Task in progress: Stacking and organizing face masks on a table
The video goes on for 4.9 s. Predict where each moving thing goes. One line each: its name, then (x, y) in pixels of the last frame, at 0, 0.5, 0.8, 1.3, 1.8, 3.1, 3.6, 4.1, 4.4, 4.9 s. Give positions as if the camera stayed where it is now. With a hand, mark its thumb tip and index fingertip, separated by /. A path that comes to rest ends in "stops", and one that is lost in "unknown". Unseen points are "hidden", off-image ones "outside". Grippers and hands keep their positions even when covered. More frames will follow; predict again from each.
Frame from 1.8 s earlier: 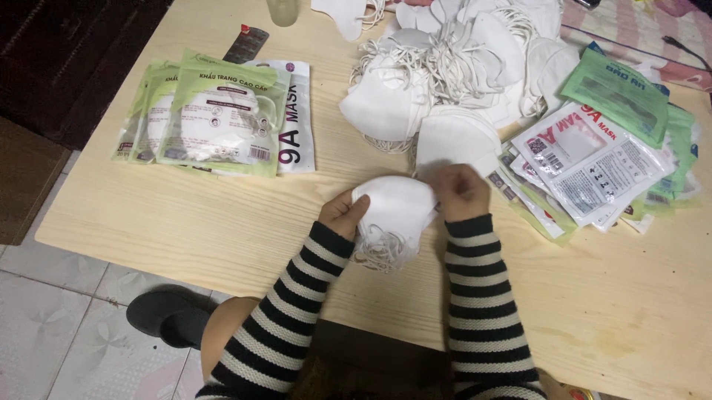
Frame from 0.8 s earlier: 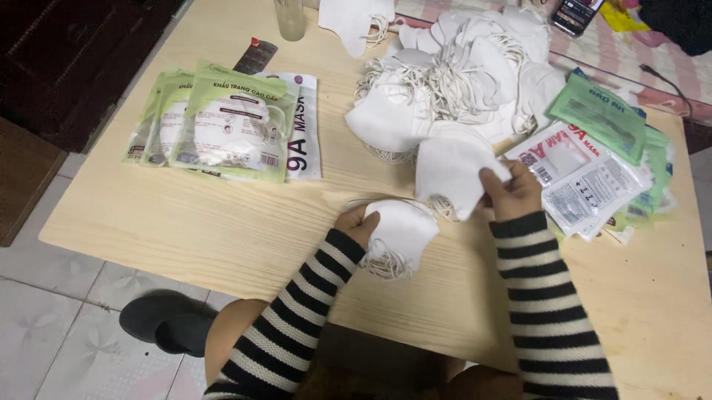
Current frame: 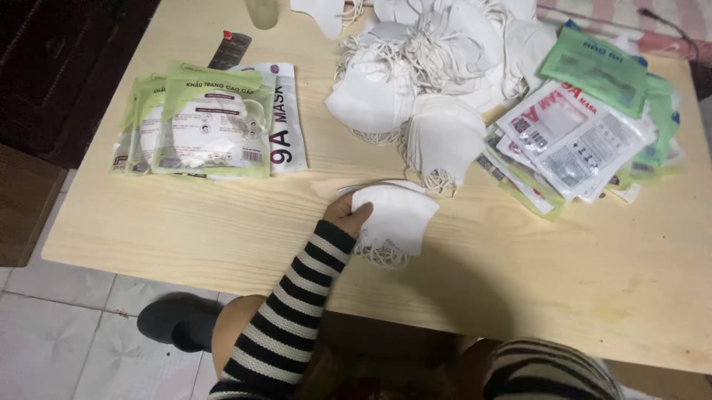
white face mask: hidden hidden hidden hidden hidden (437, 141) (437, 141) (447, 151) (400, 188) (386, 200)
left hand: (370, 198)/(372, 193) (368, 197)/(370, 193) (372, 199)/(373, 195) (368, 202)/(368, 196) (369, 202)/(370, 198) (361, 200)/(361, 197) (367, 197)/(366, 195) (357, 190)/(357, 189) (349, 184)/(355, 181) (355, 182)/(359, 175)
right hand: (446, 264)/(429, 249) (490, 225)/(489, 213) (504, 223)/(509, 212) (499, 162)/(511, 156) (439, 160)/(462, 126) (436, 159)/(452, 140) (435, 170)/(462, 142) (460, 153)/(475, 144) (415, 189)/(427, 163) (417, 161)/(423, 153)

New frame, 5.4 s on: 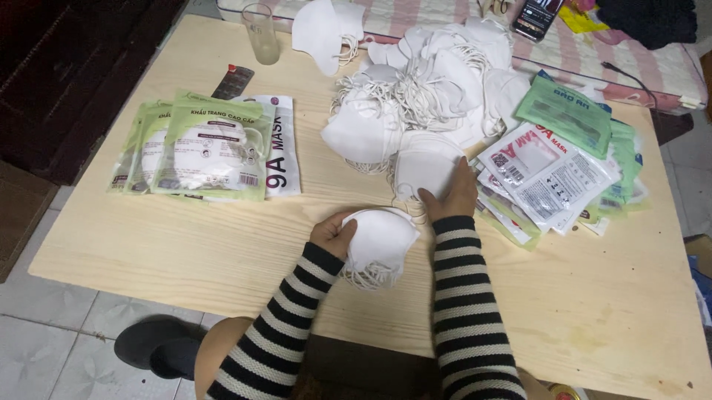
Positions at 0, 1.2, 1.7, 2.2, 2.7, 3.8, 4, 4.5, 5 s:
white face mask: (427, 169) (392, 224) (382, 234) hidden hidden hidden hidden hidden hidden
white face mask: hidden hidden (421, 175) (421, 183) (415, 202) (382, 233) hidden hidden hidden
white face mask: hidden hidden hidden hidden hidden (419, 178) (419, 181) (391, 223) (383, 235)
right hand: (421, 190)/(464, 157) (417, 204)/(417, 200) (419, 188)/(422, 187) (430, 196)/(455, 168) (436, 192)/(440, 188) (419, 193)/(452, 164) (436, 182)/(443, 179) (404, 208)/(410, 202) (430, 175)/(443, 164)

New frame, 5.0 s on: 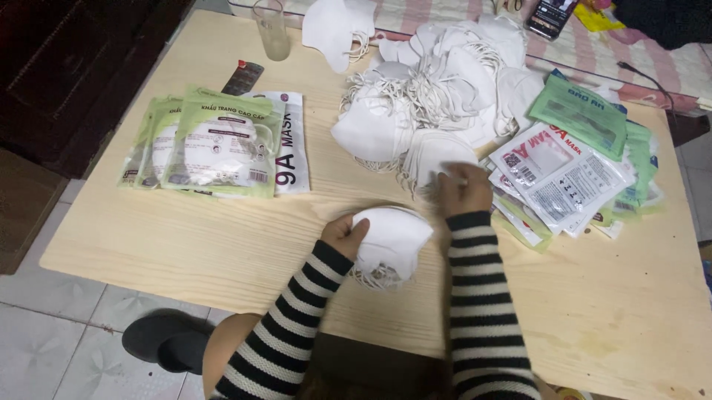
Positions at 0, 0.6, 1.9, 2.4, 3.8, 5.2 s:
white face mask: (439, 156) (439, 156) (398, 229) (400, 230) hidden hidden
white face mask: hidden hidden hidden (437, 156) (405, 228) (393, 234)
left hand: (370, 217)/(376, 222) (369, 222)/(374, 231) (358, 209)/(371, 210) (363, 209)/(373, 206) (354, 212)/(365, 216) (365, 216)/(373, 212)
right hand: (440, 175)/(454, 164) (435, 175)/(460, 146) (406, 218)/(416, 214) (443, 165)/(453, 155) (418, 207)/(422, 205) (464, 162)/(470, 159)

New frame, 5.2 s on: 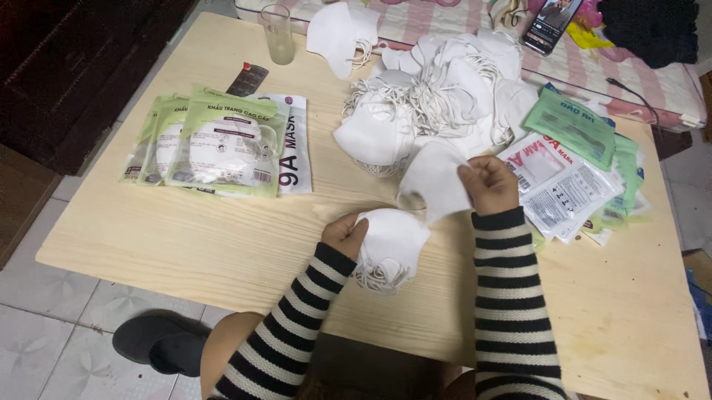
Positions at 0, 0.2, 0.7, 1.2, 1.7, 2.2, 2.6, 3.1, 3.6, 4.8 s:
white face mask: (436, 180) (415, 230) (395, 238) hidden hidden hidden hidden hidden hidden hidden
white face mask: hidden hidden (436, 165) (432, 167) (430, 188) (400, 239) hidden hidden hidden hidden
white face mask: hidden hidden hidden hidden hidden (434, 161) (434, 161) (434, 165) (413, 229) (395, 242)
right hand: (463, 168)/(469, 165) (421, 212)/(422, 202) (414, 195)/(411, 198) (426, 179)/(451, 159) (443, 176)/(447, 173) (404, 210)/(405, 195) (435, 169)/(454, 144) (456, 162)/(459, 160) (428, 207)/(429, 200) (450, 160)/(460, 158)

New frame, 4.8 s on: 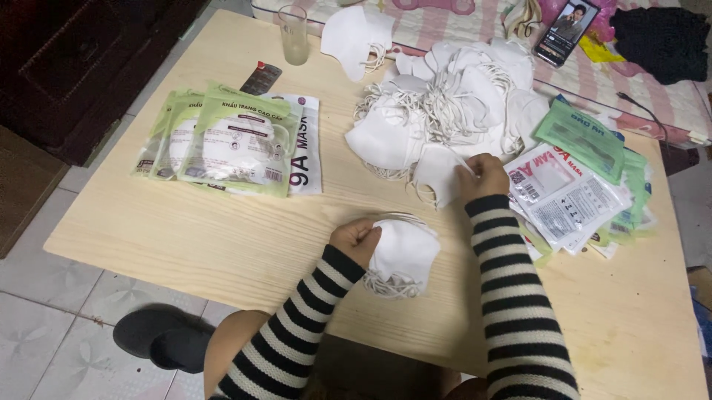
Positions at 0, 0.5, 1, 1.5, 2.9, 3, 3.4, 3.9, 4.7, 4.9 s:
stack of white face masks: (400, 254) (401, 258) (395, 260) (393, 256) (411, 225) (433, 202) (439, 189) (447, 179) stops
white face mask: (441, 171) (445, 202) (419, 243) (438, 235) (334, 194) (336, 195) (371, 225) (380, 238) (372, 238) (373, 240)
white face mask: hidden hidden hidden hidden hidden hidden hidden (439, 191) (397, 240) (388, 241)
left hand: (380, 226)/(387, 226) (376, 228)/(384, 226) (376, 216)/(383, 218) (378, 222)/(377, 221) (291, 187)/(302, 191) (293, 191)/(303, 195) (339, 202)/(348, 199) (362, 213)/(369, 211) stops
right hand: (461, 166)/(470, 165) (472, 188)/(479, 175) (430, 226)/(431, 216) (453, 217)/(454, 209) (411, 226)/(427, 188) (436, 204)/(455, 170) (439, 192)/(456, 163) (442, 197)/(452, 175) (406, 213)/(406, 209) (399, 214)/(398, 209)

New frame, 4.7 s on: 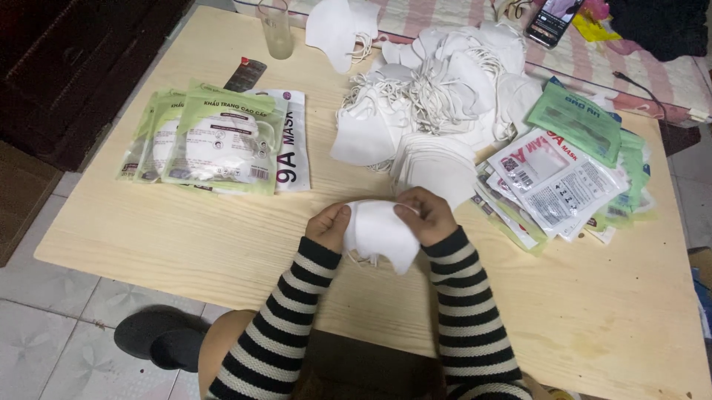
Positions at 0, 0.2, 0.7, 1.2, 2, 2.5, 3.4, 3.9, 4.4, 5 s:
white face mask: (363, 232) (364, 234) (371, 235) (370, 236) (366, 234) (374, 235) (369, 234) (369, 235) (377, 234) (377, 234)
white face mask: hidden hidden hidden (430, 187) (380, 234) (377, 232) hidden hidden hidden hidden
white face mask: hidden hidden hidden hidden hidden (437, 177) (429, 189) (382, 233) (380, 228) hidden
left hand: (344, 205)/(355, 203) (347, 205)/(356, 202) (350, 209)/(358, 204) (350, 210)/(357, 204) (344, 207)/(354, 202) (352, 210)/(358, 205) (349, 213)/(354, 206) (352, 208)/(358, 203) (356, 216)/(361, 208) (356, 215)/(360, 206)
right hand: (396, 206)/(395, 201) (388, 207)/(388, 202) (425, 181)/(439, 171) (436, 187)/(447, 177) (389, 208)/(388, 201) (409, 192)/(411, 186) (444, 183)/(453, 182) (388, 217)/(393, 210) (429, 184)/(437, 179) (439, 192)/(462, 172)

